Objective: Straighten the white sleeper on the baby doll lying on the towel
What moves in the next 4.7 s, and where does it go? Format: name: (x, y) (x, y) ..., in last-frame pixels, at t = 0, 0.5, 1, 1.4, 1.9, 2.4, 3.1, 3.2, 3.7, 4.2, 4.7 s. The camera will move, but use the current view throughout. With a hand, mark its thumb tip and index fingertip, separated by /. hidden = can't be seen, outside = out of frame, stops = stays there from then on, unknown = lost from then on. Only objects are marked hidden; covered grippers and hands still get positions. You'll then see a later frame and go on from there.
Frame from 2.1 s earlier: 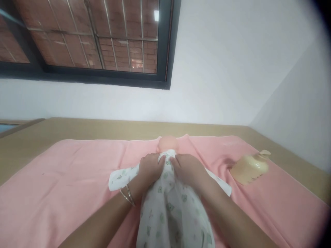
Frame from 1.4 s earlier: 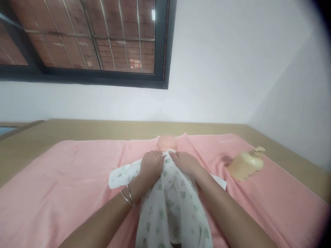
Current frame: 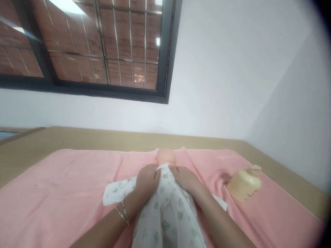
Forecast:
right hand: (171, 165)/(173, 177) (170, 165)/(173, 175) (170, 167)/(173, 173) (170, 166)/(173, 173) (171, 167)/(174, 173) (170, 167)/(173, 173) (169, 173)/(171, 177) (168, 174)/(170, 178) (166, 173)/(168, 177) stops

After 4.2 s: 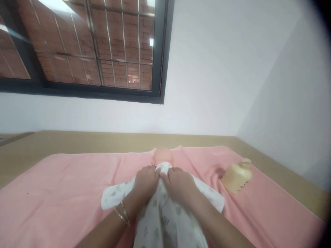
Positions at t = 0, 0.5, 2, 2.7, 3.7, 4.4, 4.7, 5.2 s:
white patterned baby sleeper: (164, 205) (165, 205) (166, 207) (166, 211) (167, 214) stops
right hand: (163, 172)/(167, 176) (163, 173)/(167, 174) (167, 167)/(171, 176) stops

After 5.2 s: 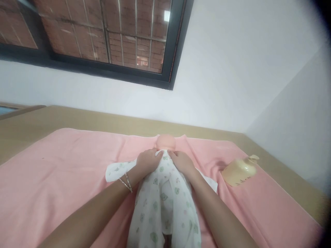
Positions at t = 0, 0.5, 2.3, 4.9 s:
left hand: (162, 151)/(159, 155) (161, 151)/(159, 156) (192, 212)/(192, 206) (204, 242)/(208, 227)
right hand: (169, 150)/(171, 159) (169, 150)/(171, 159) (164, 159)/(163, 141) (154, 167)/(157, 153)

